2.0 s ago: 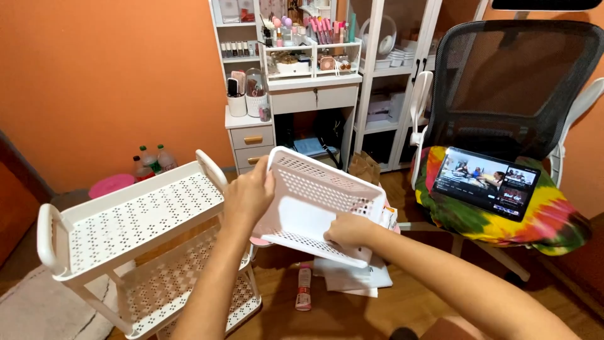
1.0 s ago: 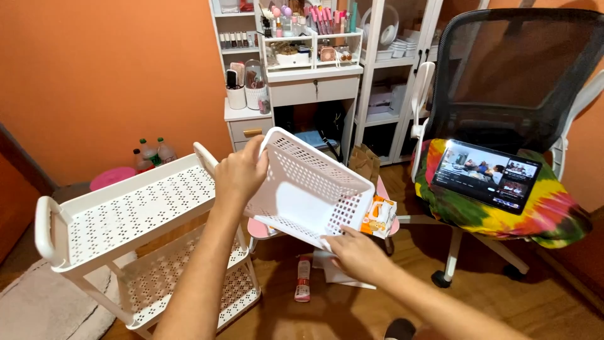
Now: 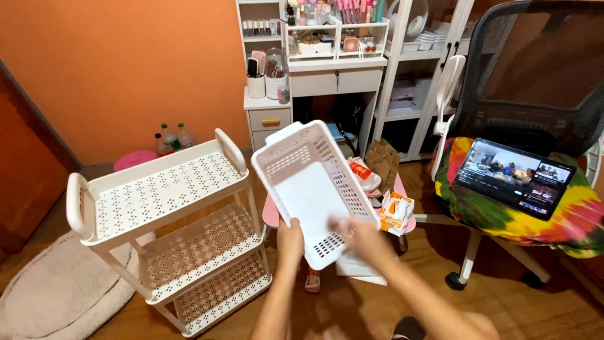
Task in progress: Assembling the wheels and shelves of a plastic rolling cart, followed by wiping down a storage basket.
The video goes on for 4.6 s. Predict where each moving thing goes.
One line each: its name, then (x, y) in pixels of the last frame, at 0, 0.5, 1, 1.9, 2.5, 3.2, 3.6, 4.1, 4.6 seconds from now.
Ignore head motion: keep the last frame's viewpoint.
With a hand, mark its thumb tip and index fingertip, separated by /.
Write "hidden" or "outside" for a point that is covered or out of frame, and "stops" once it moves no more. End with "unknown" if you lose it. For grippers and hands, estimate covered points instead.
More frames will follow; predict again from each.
white perforated plastic basket: (311, 194) (324, 196) (330, 182) (317, 182) (319, 175) (312, 169) (299, 166) (325, 173) (300, 168)
white cleaning wipe: (336, 203) (344, 187) (336, 190) (320, 195) hidden hidden hidden hidden (346, 226)
left hand: (294, 221)/(290, 211) (291, 206)/(293, 198) (293, 193)/(295, 185) (280, 188)/(275, 170) (287, 191)/(286, 181) (278, 183)/(272, 167) (270, 180)/(262, 164) (277, 181)/(268, 151) (270, 187)/(264, 170)
right hand: (337, 228)/(335, 230) (325, 211)/(330, 190) (329, 229)/(323, 222) (318, 191)/(314, 189) (320, 228)/(316, 229) (329, 215)/(332, 213) (353, 189)/(348, 187) (318, 212)/(321, 207) (350, 231)/(355, 224)

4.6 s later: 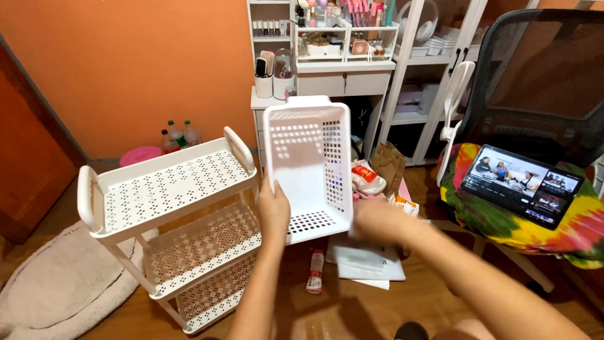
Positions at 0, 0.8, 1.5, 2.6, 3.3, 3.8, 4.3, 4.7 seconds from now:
white perforated plastic basket: (309, 170) (318, 177) (306, 168) (304, 162) (312, 157) (312, 158) (323, 158) (339, 163)
white cleaning wipe: (353, 229) hidden hidden hidden (346, 216) (343, 219) (306, 206) (329, 219)
left hand: (278, 187)/(272, 171) (287, 186)/(286, 178) (277, 186)/(279, 177) (280, 184)/(279, 175) (282, 179)/(279, 167) (281, 175)/(276, 163) (283, 173)/(276, 155) (299, 180)/(291, 159)
right hand: (357, 235)/(362, 227) (309, 226)/(305, 224) (299, 234)/(300, 233) (325, 251)/(316, 244) (360, 242)/(343, 228) (355, 236)/(341, 229) (307, 228)/(300, 222) (309, 223)/(305, 215)

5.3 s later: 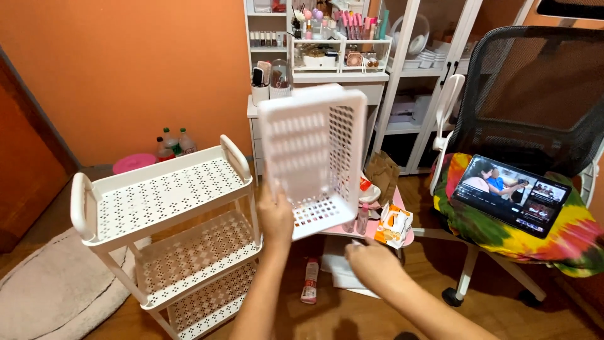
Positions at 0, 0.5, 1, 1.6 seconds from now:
white perforated plastic basket: (312, 161) (307, 166) (320, 178) (329, 164)
white cleaning wipe: (357, 244) (300, 242) hidden hidden
left hand: (281, 186)/(273, 163) (278, 188)/(271, 173) (291, 180)/(285, 154) (309, 217)/(289, 214)
right hand: (358, 253)/(355, 250) (314, 252)/(306, 241) (337, 258)/(321, 233) (317, 236)/(311, 223)

